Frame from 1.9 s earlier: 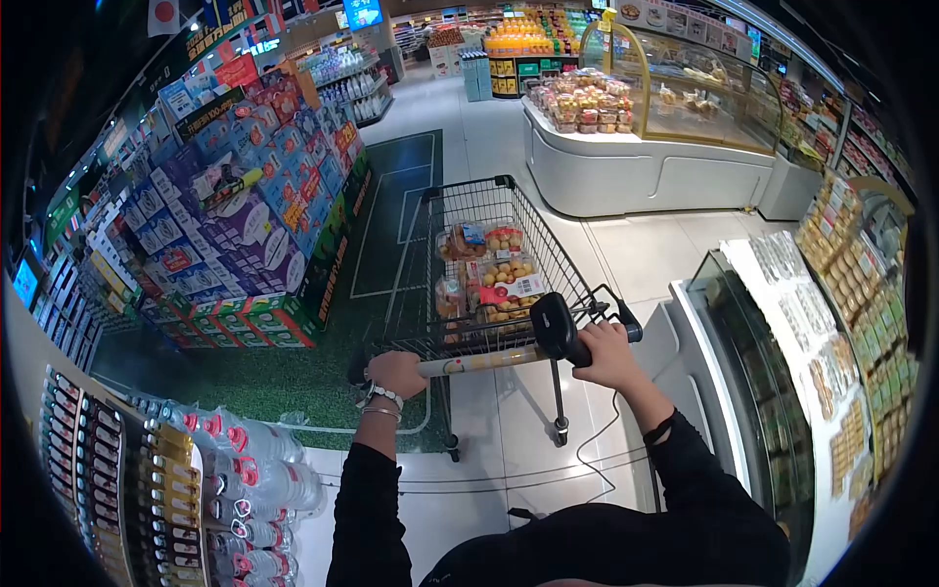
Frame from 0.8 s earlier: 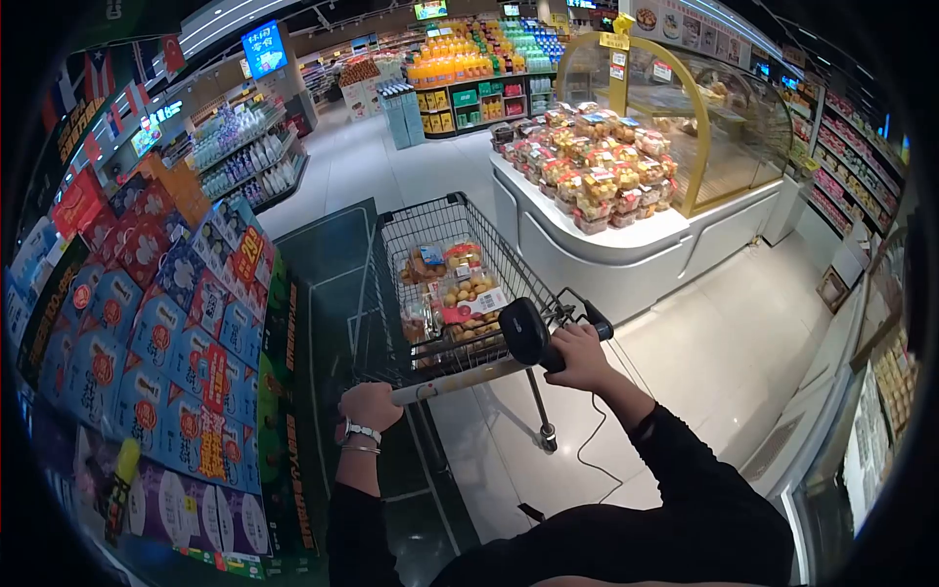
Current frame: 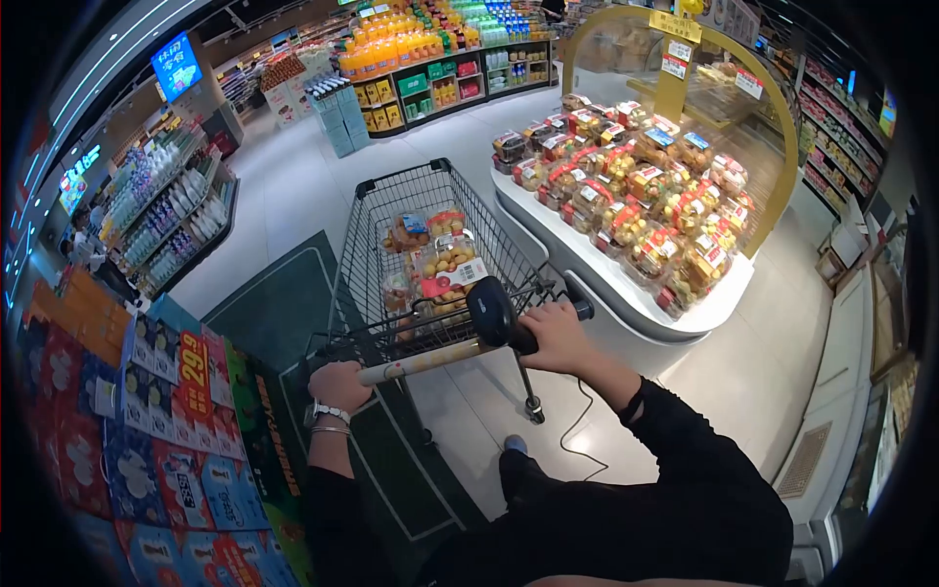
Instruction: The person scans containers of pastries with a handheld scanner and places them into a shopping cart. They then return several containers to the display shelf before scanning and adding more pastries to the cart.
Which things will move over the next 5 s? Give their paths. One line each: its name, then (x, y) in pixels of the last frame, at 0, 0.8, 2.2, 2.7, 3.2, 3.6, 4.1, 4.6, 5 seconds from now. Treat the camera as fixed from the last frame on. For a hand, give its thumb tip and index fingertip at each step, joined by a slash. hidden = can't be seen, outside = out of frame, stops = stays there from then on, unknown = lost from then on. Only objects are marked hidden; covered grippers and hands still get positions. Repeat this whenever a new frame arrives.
metal shopping cart: (428, 276) (385, 185) (425, 150) (449, 141) (452, 145) (467, 129) stops
black handheld barcode scanner: (496, 316) (358, 167) (430, 103) (447, 94) (496, 99) (535, 122) (570, 105) (567, 105) (552, 92)
clear box of yellow and orange pastries: (590, 164) (590, 164) (590, 164) (590, 164) (590, 164) (590, 164) (590, 164) (598, 151) (558, 122)
left hand: (369, 383)/(360, 374) (290, 192)/(288, 185) (352, 115)/(347, 116) (369, 100)/(365, 100) (384, 78)/(381, 77) (473, 66)/(480, 61) (564, 108)/(567, 114) (574, 117)/(574, 120) (529, 87)/(531, 87)
right hand: (526, 360)/(519, 322) (370, 179)/(369, 170) (436, 110)/(438, 108) (447, 102)/(452, 99) (478, 100)/(486, 101) (515, 122)/(525, 126) (551, 105)/(564, 111) (548, 105)/(562, 112) (534, 91)/(550, 98)

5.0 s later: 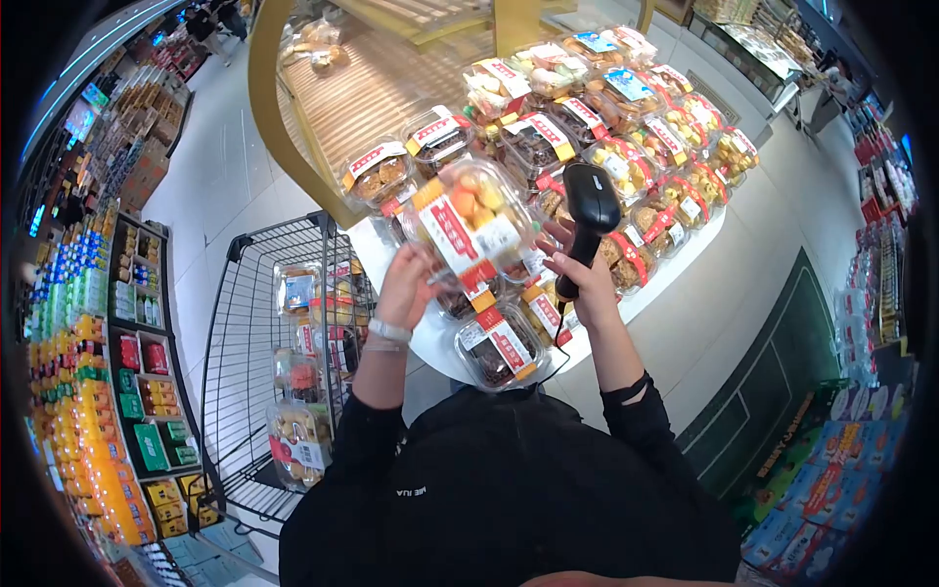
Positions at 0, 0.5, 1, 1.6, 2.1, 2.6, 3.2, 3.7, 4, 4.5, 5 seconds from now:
black handheld barcode scanner: (590, 208) (554, 355) (400, 395) (268, 421) (279, 392) (281, 407) (292, 405) (268, 410) (434, 357) (549, 302) (568, 311)
clear box of yellow and orange pastries: (469, 223) (465, 412) (367, 453) (282, 467) (298, 463) (305, 460) (324, 467) (328, 460) (313, 474) stops
left hand: (428, 258)/(428, 252) (463, 469)/(394, 397) (342, 473)/(302, 433) (244, 453)/(261, 464) (262, 437)/(280, 443) (272, 428)/(280, 429) (289, 429)/(299, 435) (290, 437)/(301, 442) (256, 433)/(255, 428) (461, 365)/(436, 346) (511, 379)/(470, 357)
right hand: (558, 257)/(562, 222) (538, 420)/(514, 365) (414, 451)/(396, 418) (284, 442)/(288, 437) (287, 414)/(291, 411) (287, 425)/(294, 423) (296, 429)/(306, 428) (288, 443)/(291, 429) (456, 408)/(447, 383) (544, 334)/(547, 318) (561, 348)/(560, 332)

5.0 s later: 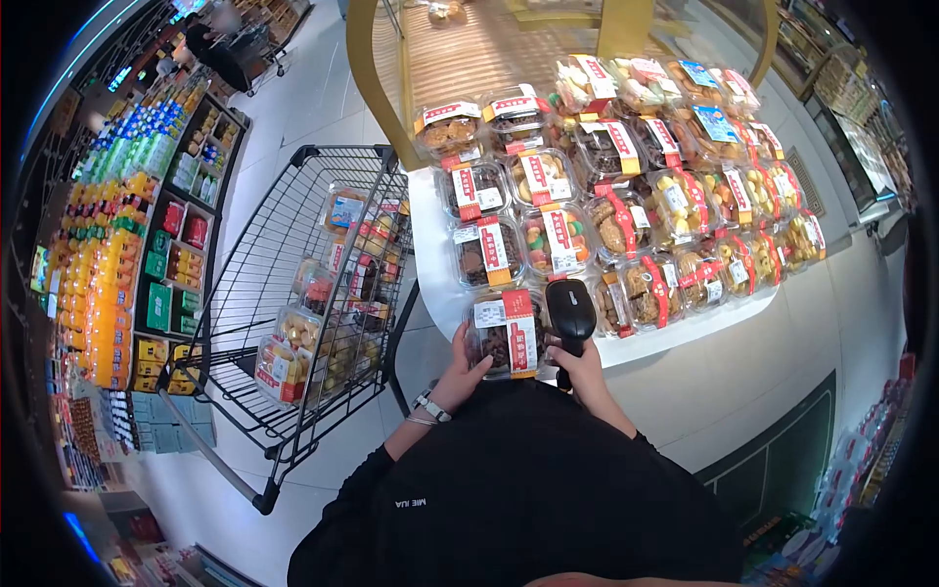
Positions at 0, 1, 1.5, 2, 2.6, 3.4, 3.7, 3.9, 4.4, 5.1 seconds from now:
metal shopping cart: (305, 301) (305, 301) (305, 301) (305, 301) (305, 301) (293, 316) (282, 328) (280, 335) (220, 440) (274, 507)
black handheld barcode scanner: (571, 317) (429, 300) (377, 310) (407, 300) (429, 314) (385, 423) (365, 482) (320, 509) (257, 541) outside
clear box of dark chocolate pastries: (508, 335) (404, 364) (327, 328) (315, 239) (357, 309) (342, 304) stops
left hand: (490, 358)/(464, 324) (410, 440)/(323, 390) (268, 355)/(302, 342) (279, 242)/(295, 246) (330, 293)/(328, 283) (203, 444)/(195, 434) (209, 445)/(212, 445) (212, 446)/(216, 446) (247, 513)/(235, 500) (268, 548)/(264, 546)
right hand: (548, 349)/(555, 334) (418, 343)/(420, 306) (368, 352)/(366, 319) (387, 332)/(403, 310) (405, 337)/(419, 330) (385, 459)/(393, 443) (375, 513)/(375, 498) (332, 539)/(333, 526) (273, 567)/(274, 547) outside

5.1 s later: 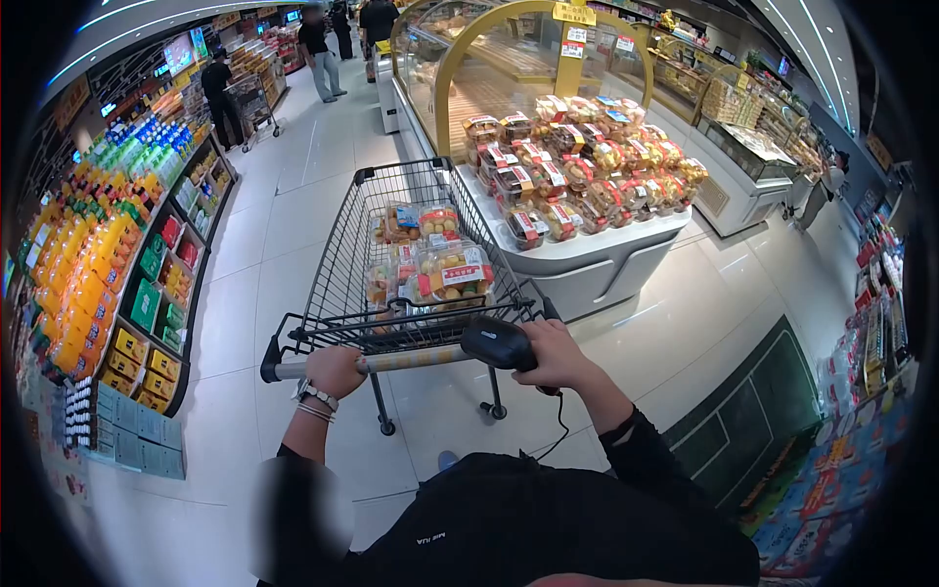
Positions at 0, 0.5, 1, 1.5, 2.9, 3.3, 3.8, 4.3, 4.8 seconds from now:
metal shopping cart: (411, 264) (466, 336) (482, 396) (455, 431) (562, 562) (636, 566) (709, 496) (756, 400) (791, 330)
black handheld barcode scanner: (500, 345) (561, 431) (623, 471) (612, 537) outside outside outside (757, 511) (799, 421)
left hand: (361, 367)/(354, 368) (410, 461)/(398, 461) (462, 529)/(451, 523) (438, 571)/(427, 558) outside outside (581, 569)/(575, 562) (688, 455)/(680, 447) (748, 367)/(744, 359)
right hand: (518, 378)/(517, 351) (580, 461)/(574, 426) (622, 501)/(628, 463) (600, 569)/(611, 537) outside outside outside (739, 528)/(749, 517) (788, 433)/(793, 425)

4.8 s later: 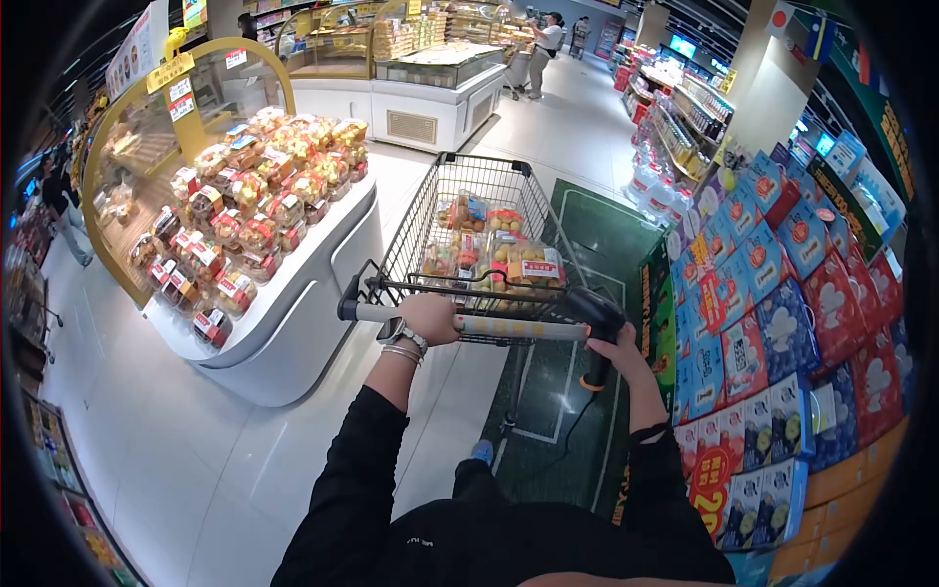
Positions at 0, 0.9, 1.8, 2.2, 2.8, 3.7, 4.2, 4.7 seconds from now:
metal shopping cart: (481, 247) (486, 136) (466, 95) (462, 83) (431, 73) (400, 65) (391, 61) (377, 65)
black handheld barcode scanner: (597, 320) (567, 166) (529, 105) (510, 92) (477, 74) (441, 61) (425, 57) (413, 58)
left hand: (451, 330)/(442, 323) (481, 183)/(473, 182) (481, 122)/(475, 123) (475, 107)/(468, 109) (449, 90)/(445, 92) (421, 76)/(417, 79) (410, 71)/(407, 73) (399, 70)/(396, 72)
right hand: (590, 344)/(594, 328) (566, 173)/(564, 176) (530, 111)/(529, 113) (511, 97)/(510, 99) (479, 79)/(477, 81) (444, 65)/(443, 65) (429, 60)/(427, 61) (417, 61)/(415, 62)

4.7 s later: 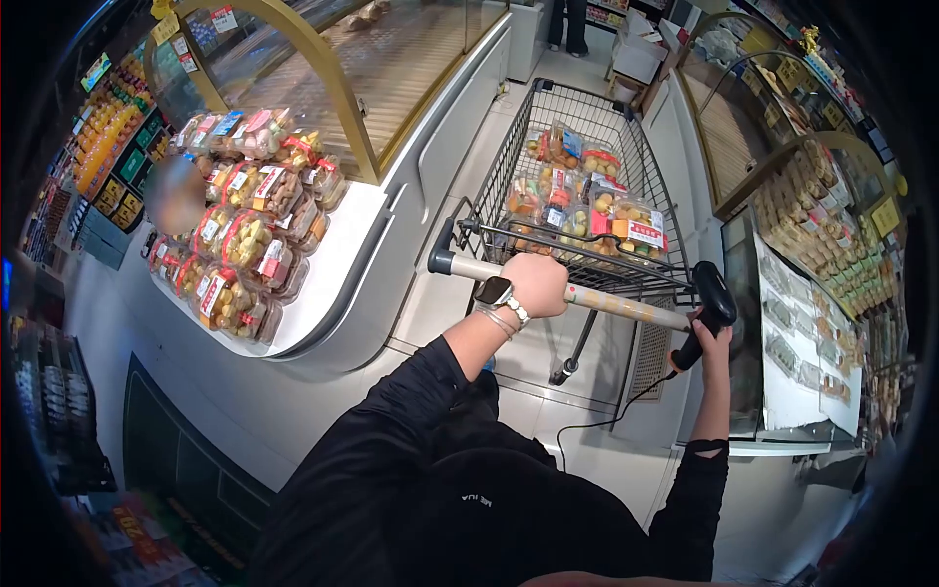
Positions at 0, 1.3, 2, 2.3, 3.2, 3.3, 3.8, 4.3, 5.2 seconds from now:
metal shopping cart: (575, 198) (632, 110) (642, 111) (641, 113) (636, 116) (636, 115) (628, 109) (604, 89) (583, 74)
black handheld barcode scanner: (712, 301) (713, 169) (717, 159) (719, 161) (721, 162) (722, 161) (709, 159) (661, 141) (648, 118)
left hand: (555, 300)/(548, 291) (617, 160)/(610, 158) (634, 158)/(626, 155) (638, 162)/(629, 159) (648, 171)/(638, 169) (648, 171)/(638, 169) (621, 163)/(611, 160) (559, 128)/(553, 124) (561, 102)/(558, 100)
right hand: (695, 325)/(699, 315) (706, 183)/(706, 181) (712, 171)/(712, 168) (715, 172)/(714, 171) (719, 173)/(717, 173) (719, 171)/(717, 172) (704, 171)/(704, 170) (653, 156)/(660, 147) (642, 130)/(653, 122)

